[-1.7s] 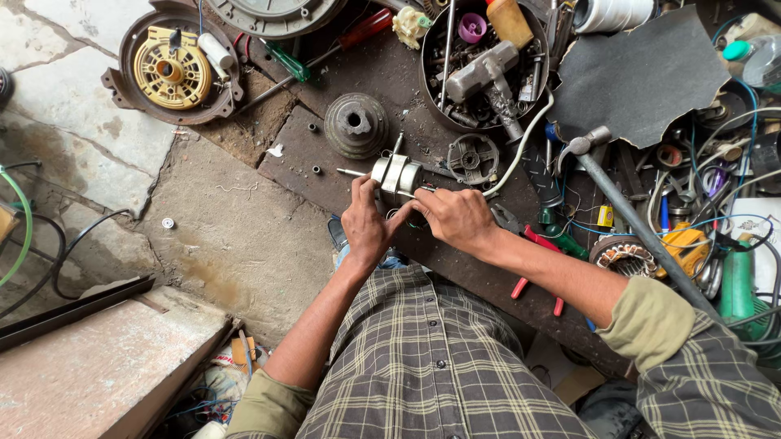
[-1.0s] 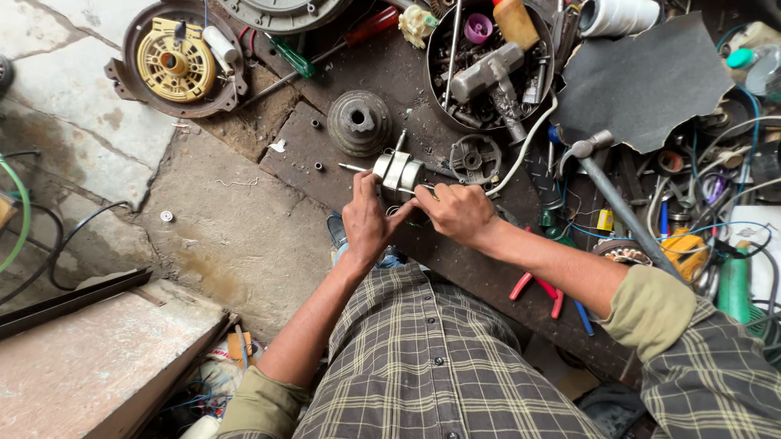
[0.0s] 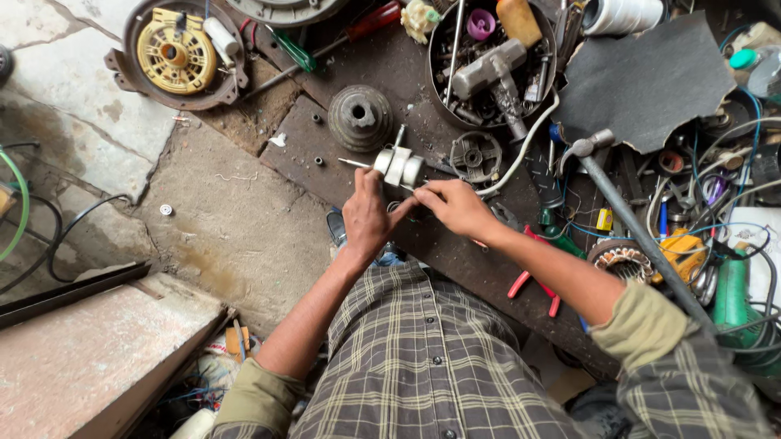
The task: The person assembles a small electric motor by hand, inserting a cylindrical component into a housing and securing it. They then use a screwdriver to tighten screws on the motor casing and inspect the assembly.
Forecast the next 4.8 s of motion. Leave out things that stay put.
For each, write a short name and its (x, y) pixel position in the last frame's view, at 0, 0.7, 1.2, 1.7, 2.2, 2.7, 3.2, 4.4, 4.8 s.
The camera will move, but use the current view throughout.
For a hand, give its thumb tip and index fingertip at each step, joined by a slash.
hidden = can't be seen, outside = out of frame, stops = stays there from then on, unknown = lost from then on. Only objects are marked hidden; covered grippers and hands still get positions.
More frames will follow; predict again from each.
small electric motor with cord: (399, 168) (409, 183) (405, 182) (411, 189) stops
red-handled combination pliers: (532, 235) (538, 243) (569, 270) (527, 256) (428, 173) (420, 229) (439, 227) (483, 191) (468, 212)
left hand: (416, 201)/(380, 174) (356, 195)/(356, 194) (361, 198)/(356, 191) (364, 203)/(361, 195) (359, 203)/(357, 196) (360, 203)/(356, 198) (359, 199)/(352, 205) (365, 199)/(361, 211) (365, 204)/(357, 201)
right hand: (416, 196)/(416, 200) (507, 260)/(531, 236) (557, 292)/(570, 280) (505, 293)/(511, 248) (419, 194)/(432, 186) (414, 239)/(425, 239) (428, 247)/(444, 238) (453, 217)/(475, 196) (447, 235)/(476, 215)

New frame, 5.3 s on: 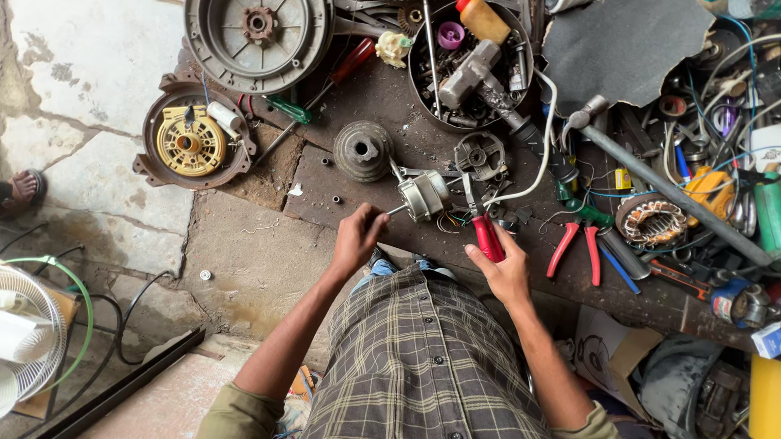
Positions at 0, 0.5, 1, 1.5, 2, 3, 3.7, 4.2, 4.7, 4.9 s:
small electric motor with cord: (423, 195) (423, 189) (406, 201) (380, 212) (400, 226) (367, 254) (395, 259) (390, 270) stops
red-handled combination pliers: (481, 222) (497, 229) (530, 231) (577, 261) (579, 332) (447, 223) (460, 231) stops
left hand: (384, 217)/(381, 222) (442, 193)/(390, 154) (404, 210)/(387, 173) (356, 233)/(351, 162) (372, 223)/(393, 169) (330, 244)/(356, 212) (365, 247)/(392, 220) (359, 249)/(389, 226) (360, 246)/(395, 232) (355, 241)/(394, 234)
right hand: (468, 247)/(485, 221) (475, 251)/(498, 227) (488, 251)/(503, 228) (519, 261)/(556, 218) (464, 245)/(490, 220) (444, 231)/(457, 198) (426, 255)/(425, 245) (420, 258)/(416, 248) (423, 261)/(428, 255) (427, 270)/(426, 262)

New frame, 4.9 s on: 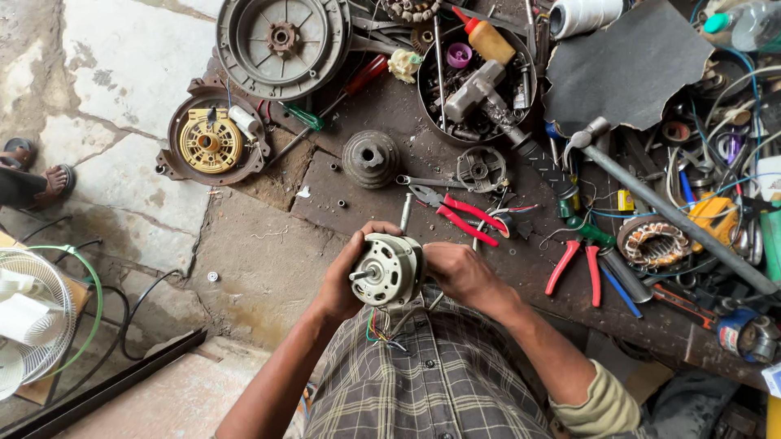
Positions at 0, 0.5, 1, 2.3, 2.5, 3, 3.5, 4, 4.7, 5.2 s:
small electric motor with cord: (388, 268) (371, 268) (353, 255) (366, 263) (382, 264) (381, 256) (377, 255) (379, 259) (377, 250) (379, 234)
left hand: (356, 231)/(393, 231) (352, 264)/(359, 202) (337, 275)/(333, 199) (331, 247)/(367, 201) (339, 230)/(388, 202) (338, 218)/(384, 204) (335, 215)/(383, 207) (340, 217)/(385, 211) (338, 218)/(373, 217) (343, 222)/(374, 222)
right hand: (425, 270)/(424, 261) (427, 240)/(435, 209) (459, 229)/(475, 200) (448, 234)/(461, 197) (432, 261)/(413, 240) (418, 255)/(408, 234) (424, 257)/(414, 239) (423, 256)/(425, 249) (418, 261)/(416, 250) (410, 254)/(417, 226)

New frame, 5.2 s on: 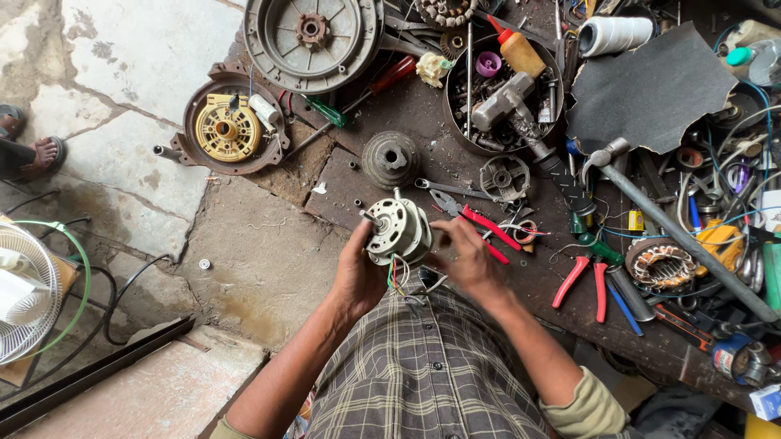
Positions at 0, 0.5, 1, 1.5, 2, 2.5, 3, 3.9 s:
small electric motor with cord: (398, 232) (377, 220) (394, 224) (381, 220) (391, 236) (407, 240) (398, 240) (404, 254)
red-handled combination pliers: (472, 221) (472, 210) (435, 247) (483, 271) (472, 191) (476, 209) stops
left hand: (363, 217)/(393, 219) (345, 208)/(365, 203) (367, 209)/(384, 205) (359, 214)/(374, 204) (365, 214)/(388, 208) (384, 213)/(407, 209) (375, 215)/(400, 211) (384, 235)/(407, 228)
right hand: (423, 254)/(433, 227) (471, 232)/(486, 204) (463, 246)/(464, 241) (448, 242)/(460, 234) (458, 236)/(460, 208) (428, 256)/(431, 245) (422, 256)/(420, 233) (439, 260)/(442, 249)

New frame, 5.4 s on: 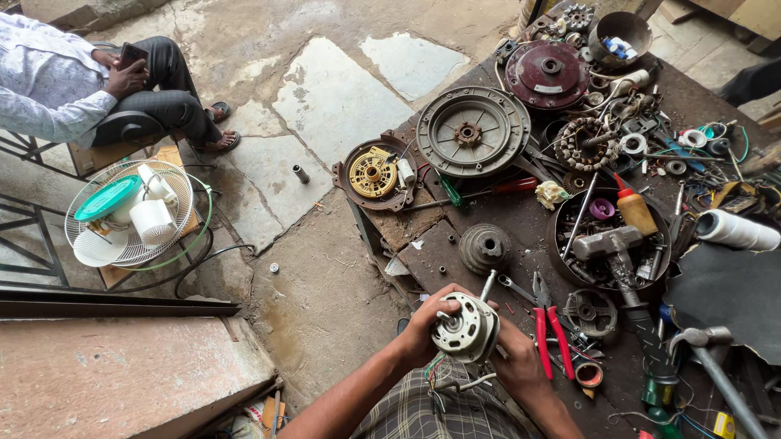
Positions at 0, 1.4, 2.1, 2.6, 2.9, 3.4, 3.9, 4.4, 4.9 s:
small electric motor with cord: (465, 327) (464, 322) (463, 317) (476, 281) (487, 234) (496, 256) (494, 252) (505, 254) (505, 254)
left hand: (455, 303)/(476, 301) (463, 287)/(480, 298) (463, 284)/(480, 294) (483, 252)/(495, 258) (482, 203)/(491, 216) (495, 233)/(497, 240) (441, 217)/(443, 213) (380, 198)/(366, 181) (387, 190)/(378, 172)
right hand: (482, 345)/(482, 325) (484, 345)/(486, 344) (477, 337)/(487, 318) (481, 297)/(492, 283) (508, 280)/(515, 270) (482, 286)/(524, 233) (481, 281)/(517, 236) (498, 269)/(531, 231) (545, 222)/(568, 202)

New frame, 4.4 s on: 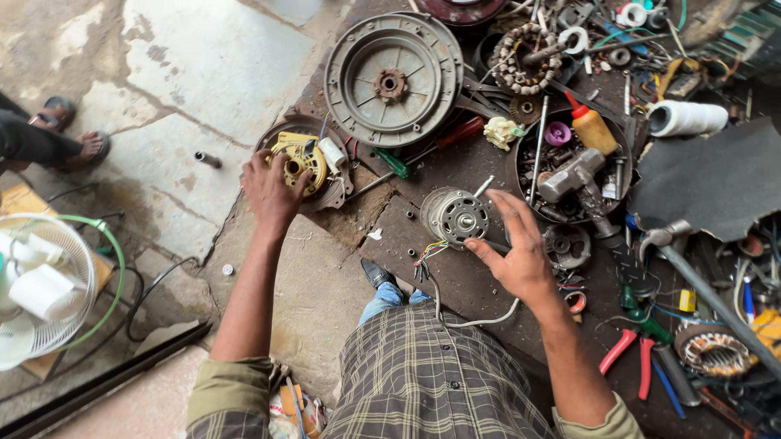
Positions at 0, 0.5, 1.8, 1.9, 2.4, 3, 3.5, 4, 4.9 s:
cream plastic gearbox: (502, 132) (502, 132) (450, 276) (450, 274) (469, 264) (465, 191) (481, 218) stops
left hand: (310, 176)/(284, 160) (313, 169)/(292, 152) (435, 302)/(454, 259) (437, 298)/(452, 257) (456, 288)/(468, 233) (450, 214)/(457, 155) (466, 236)/(487, 181) (463, 228)/(477, 186) (456, 226)/(457, 203)
right hand: (467, 243)/(492, 191) (503, 158)/(523, 128) (450, 314)/(483, 276) (454, 311)/(485, 280) (474, 300)/(502, 267) (527, 244)/(544, 221) (486, 247)/(499, 212) (483, 239)/(495, 210) (476, 239)/(496, 207)

